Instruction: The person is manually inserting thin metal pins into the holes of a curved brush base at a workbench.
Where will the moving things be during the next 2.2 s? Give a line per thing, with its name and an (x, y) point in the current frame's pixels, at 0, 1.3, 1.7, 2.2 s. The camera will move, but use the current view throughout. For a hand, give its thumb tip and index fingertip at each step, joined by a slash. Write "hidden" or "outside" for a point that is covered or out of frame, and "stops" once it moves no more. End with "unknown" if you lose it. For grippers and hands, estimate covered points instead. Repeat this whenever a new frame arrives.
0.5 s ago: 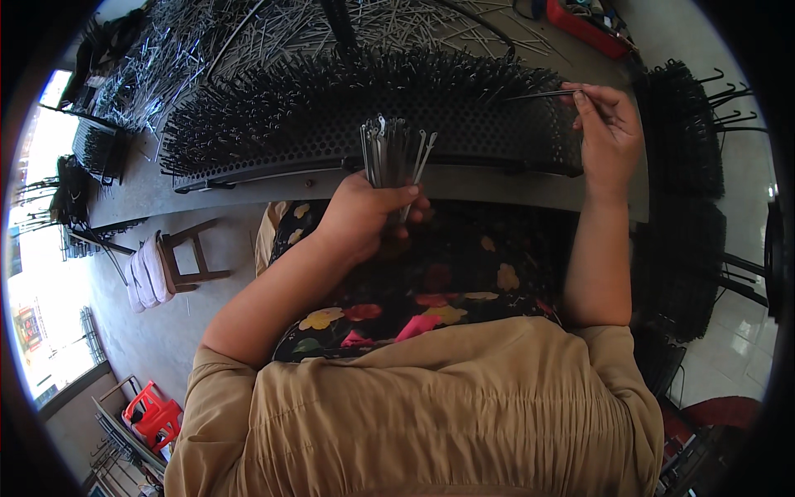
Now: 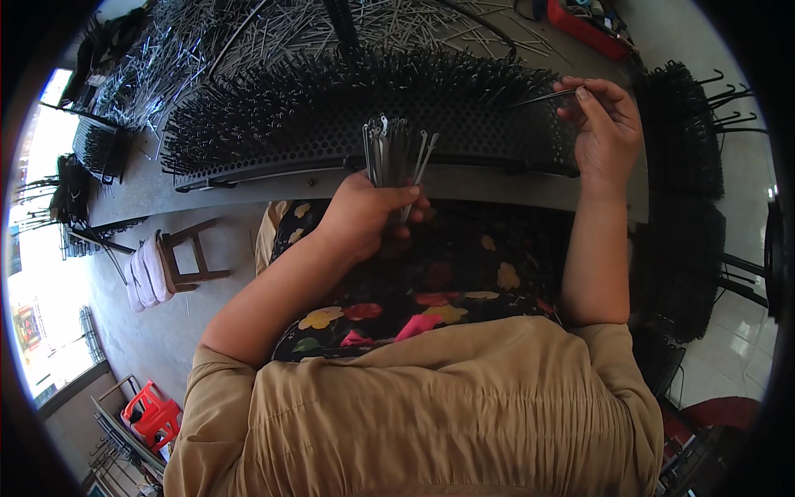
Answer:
large bundle of metal pins: (395, 168) (379, 162) (380, 160) (390, 164)
right hand: (586, 89)/(588, 80) (522, 115)/(513, 106) (558, 92)/(551, 83) (577, 89)/(575, 79)

